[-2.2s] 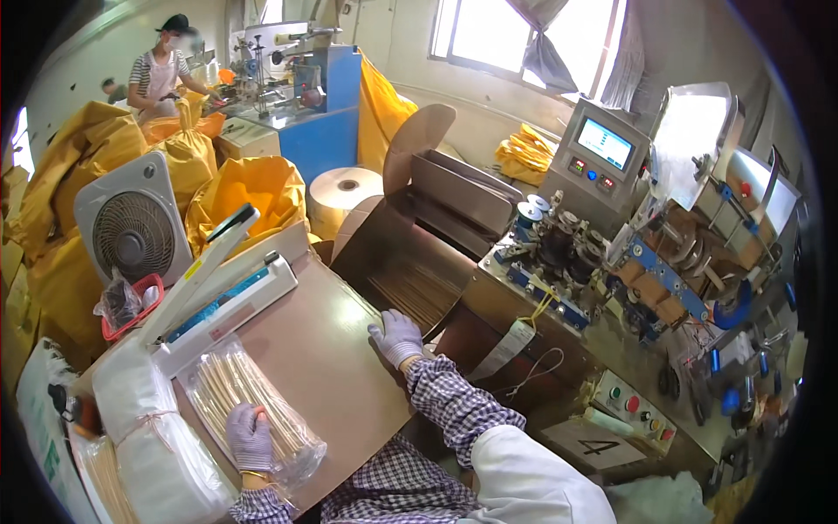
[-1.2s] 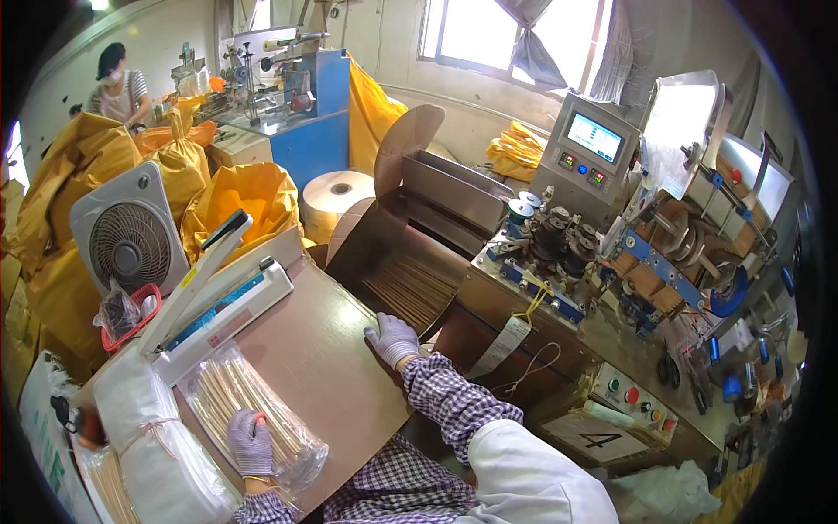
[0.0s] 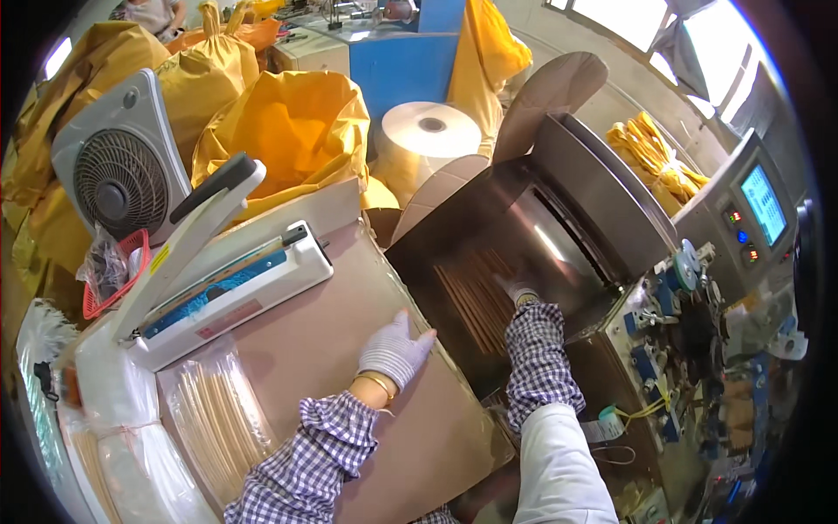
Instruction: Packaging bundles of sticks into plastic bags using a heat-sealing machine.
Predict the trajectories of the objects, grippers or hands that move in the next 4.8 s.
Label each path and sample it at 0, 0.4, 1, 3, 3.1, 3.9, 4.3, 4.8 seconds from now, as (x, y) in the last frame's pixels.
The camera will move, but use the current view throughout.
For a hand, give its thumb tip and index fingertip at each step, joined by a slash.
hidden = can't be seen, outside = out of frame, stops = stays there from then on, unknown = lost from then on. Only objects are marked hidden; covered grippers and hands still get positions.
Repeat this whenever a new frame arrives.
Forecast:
bundle of wrapped sticks: (479, 296) (424, 374) outside hidden hidden hidden hidden hidden
clear plastic bag of sticks: hidden hidden hidden (248, 412) (244, 417) (311, 349) (303, 326) (309, 321)
heat sealer with lever arm: (183, 249) (183, 249) (183, 249) (183, 249) (183, 249) (190, 282) (188, 275) (207, 246)
left hand: (431, 333)/(398, 314) (446, 387)/(428, 330) outside (129, 520)/(75, 453) outside/(96, 461) (216, 322)/(231, 319) (255, 434)/(235, 418) unknown
right hand: (487, 276)/(508, 267) (416, 368)/(415, 311) outside (163, 480)/(146, 468) (150, 458)/(138, 447) (283, 248)/(265, 197) (284, 231)/(267, 197) (304, 217)/(288, 169)

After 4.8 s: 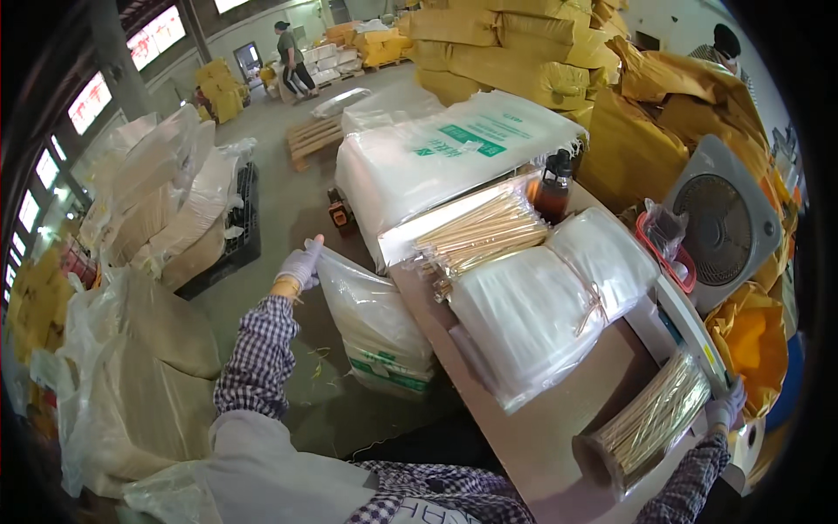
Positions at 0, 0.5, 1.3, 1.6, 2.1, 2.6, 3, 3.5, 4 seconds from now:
clear plastic bag of sticks: (644, 424) (645, 427) (394, 305) (335, 322) (343, 298) (351, 300) stops
heat sealer with lever arm: (694, 333) (711, 327) stops
large clear sack with green print: (375, 325) (376, 324) (387, 363) (369, 361) (371, 325) (363, 316) (355, 287) stops
left hand: (324, 240)/(307, 250) (322, 298)/(318, 307) (317, 305)/(312, 316) (291, 301)/(297, 318) (283, 256)/(288, 271) (288, 278)/(298, 292) (577, 461)/(579, 458) (656, 507)/(668, 478) outside/(728, 482)
right hand: (716, 401)/(741, 376) (672, 404)/(696, 395) (419, 322)/(434, 300) (341, 337)/(350, 324) (370, 317)/(385, 290) outside/(587, 518) (651, 495)/(689, 490) outside (705, 518)/(733, 490)

